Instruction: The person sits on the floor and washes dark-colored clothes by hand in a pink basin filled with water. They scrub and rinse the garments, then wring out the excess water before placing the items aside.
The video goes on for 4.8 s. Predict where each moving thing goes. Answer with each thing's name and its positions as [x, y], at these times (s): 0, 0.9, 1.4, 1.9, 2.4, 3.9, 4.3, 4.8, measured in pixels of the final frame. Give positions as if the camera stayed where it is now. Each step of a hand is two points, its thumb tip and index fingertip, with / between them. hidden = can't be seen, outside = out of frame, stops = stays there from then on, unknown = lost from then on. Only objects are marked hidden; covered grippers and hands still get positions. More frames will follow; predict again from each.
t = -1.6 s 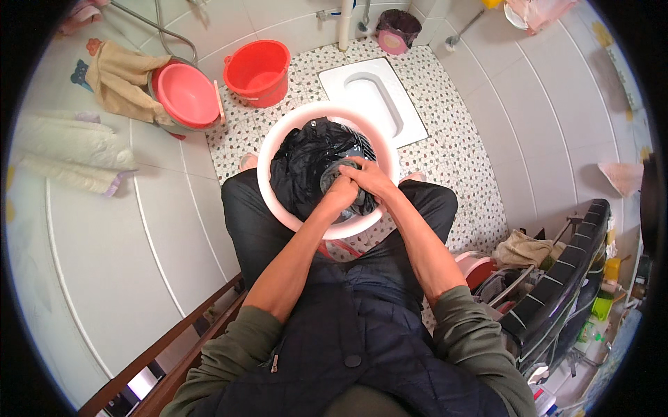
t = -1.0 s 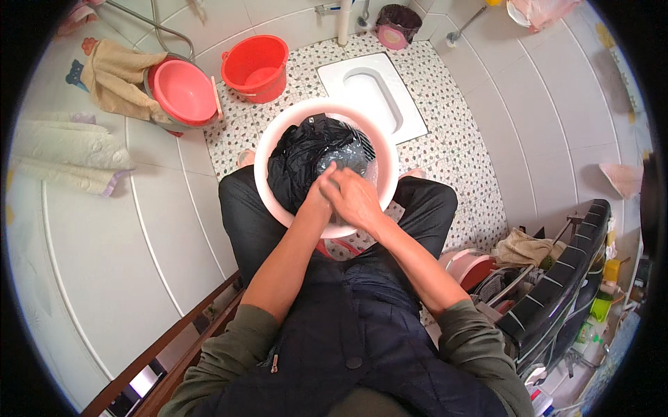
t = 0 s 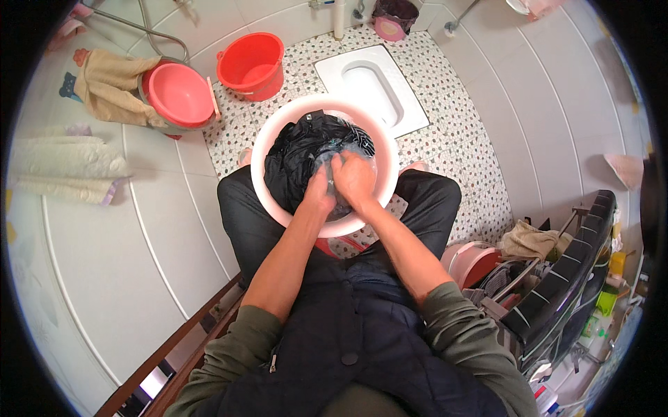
grey-green garment: [332, 175] [335, 176] [329, 175] [334, 179] [325, 176] [328, 160] [341, 164] [340, 141]
left hand: [323, 161]/[335, 161] [325, 161]/[335, 159] [317, 149]/[342, 154] [324, 162]/[340, 160] [318, 160]/[345, 159] [313, 163]/[345, 191] [327, 171]/[318, 145] [330, 134]/[324, 130]
right hand: [336, 158]/[342, 161] [340, 148]/[346, 151] [330, 154]/[336, 155] [341, 140]/[343, 148] [324, 153]/[329, 156] [324, 151]/[331, 130] [347, 157]/[325, 127] [349, 158]/[349, 140]

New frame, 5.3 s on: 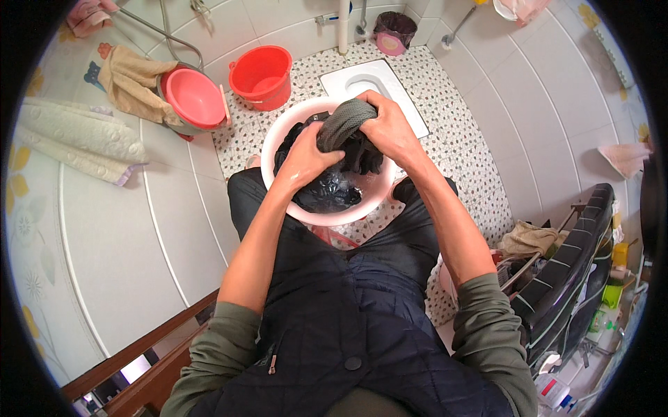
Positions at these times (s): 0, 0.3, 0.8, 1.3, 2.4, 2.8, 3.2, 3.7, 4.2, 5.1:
grey-green garment: [348, 129] [341, 134] [342, 155] [338, 163] [333, 167] [331, 159] [339, 163] [333, 165] [331, 164] [327, 166]
left hand: [342, 153]/[330, 133] [304, 146]/[349, 184] [329, 143]/[362, 156] [335, 149]/[362, 161] [335, 162]/[358, 169] [342, 159]/[354, 162] [348, 160]/[360, 162] [340, 168]/[351, 165] [336, 156]/[356, 156] [338, 163]/[351, 160]
right hand: [358, 117]/[355, 109] [350, 119]/[343, 110] [357, 152]/[365, 139] [349, 154]/[355, 150] [340, 144]/[351, 147] [321, 177]/[326, 175] [346, 141]/[351, 148] [337, 174]/[339, 171] [342, 154]/[351, 155] [330, 172]/[337, 176]

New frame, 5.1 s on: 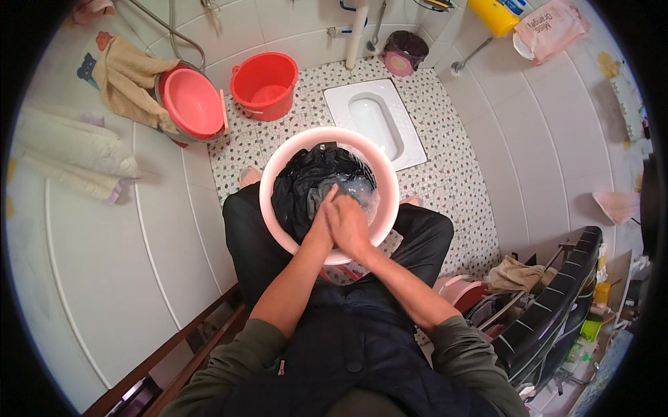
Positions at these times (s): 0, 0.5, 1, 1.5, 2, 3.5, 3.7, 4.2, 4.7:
grey-green garment: [326, 196] [331, 193] [326, 197] [340, 200] [343, 208] [341, 212] [342, 209] [338, 188] [331, 195]
left hand: [336, 191]/[350, 189] [335, 189]/[354, 190] [339, 199]/[350, 196] [342, 181]/[356, 181] [330, 173]/[351, 179] [335, 197]/[340, 194] [356, 198]/[360, 187] [346, 192]/[362, 216] [330, 191]/[350, 191]
right hand: [330, 206]/[336, 209] [350, 172]/[354, 179] [337, 190]/[340, 196] [344, 205]/[353, 180] [355, 228]/[340, 198] [347, 186]/[351, 195] [360, 173]/[352, 171] [344, 180]/[352, 176] [326, 216]/[331, 216]

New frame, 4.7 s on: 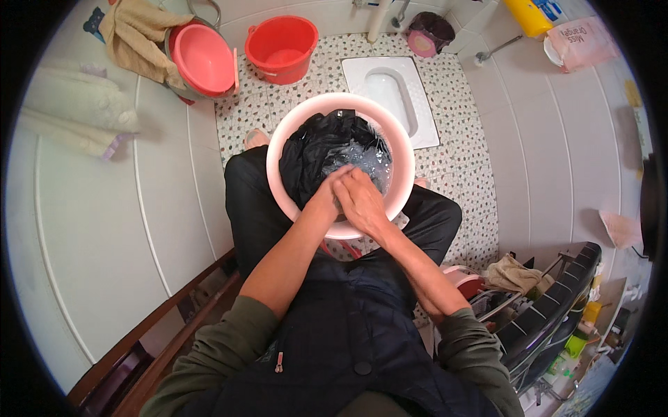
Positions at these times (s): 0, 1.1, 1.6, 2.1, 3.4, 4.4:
grey-green garment: [344, 164] [351, 168] [342, 163] [348, 158] [360, 179] [343, 134]
left hand: [343, 159]/[364, 162] [348, 163]/[367, 167] [351, 160]/[368, 163] [331, 160]/[348, 161] [352, 160]/[370, 164] [344, 121]/[358, 123]
right hand: [338, 185]/[342, 185] [363, 136]/[363, 146] [350, 151]/[354, 158] [332, 170]/[340, 173] [363, 140]/[365, 148] [362, 178]/[374, 157]

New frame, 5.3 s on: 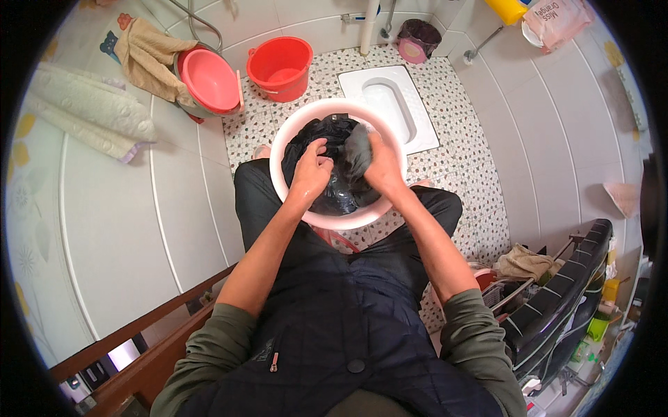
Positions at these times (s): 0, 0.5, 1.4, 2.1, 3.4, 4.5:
grey-green garment: [358, 156] [347, 157] [370, 125] [371, 166] [359, 158] [351, 163]
left hand: [330, 163]/[325, 141] [352, 195]/[347, 155] [340, 173]/[338, 166] [340, 143]/[356, 151] [354, 153]/[365, 153] [357, 181]/[342, 167]
right hand: [359, 154]/[364, 141] [353, 181]/[351, 162] [401, 119]/[395, 95] [390, 155]/[389, 142] [394, 119]/[353, 119] [349, 135]/[347, 136]

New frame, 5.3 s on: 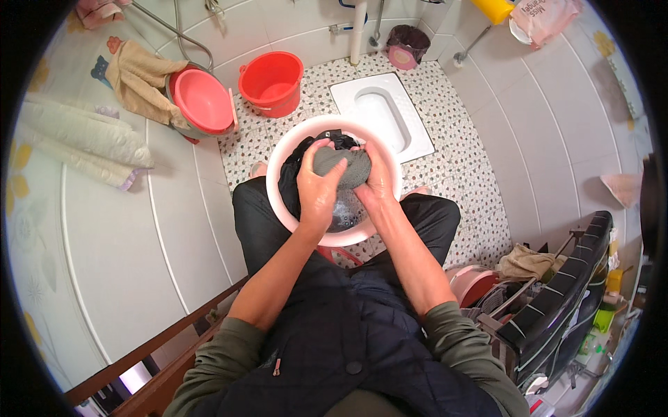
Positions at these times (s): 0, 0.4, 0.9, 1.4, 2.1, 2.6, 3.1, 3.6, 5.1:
grey-green garment: [343, 167] [353, 173] [338, 190] [339, 200] [328, 196] [347, 140] [410, 100] [622, 157] [563, 351]
left hand: [344, 163]/[331, 143] [369, 197]/[379, 186] [365, 232]/[363, 227] [370, 228]/[376, 218] [359, 222]/[368, 215] [330, 123]/[324, 118] [362, 79]/[374, 82] [346, 151]/[351, 149] [341, 188]/[344, 189]
right hand: [368, 142]/[362, 145] [339, 151]/[339, 160] [311, 180]/[312, 192] [311, 185]/[312, 195] [305, 169]/[307, 179] [370, 133]/[373, 120] [433, 112]/[430, 95] unknown

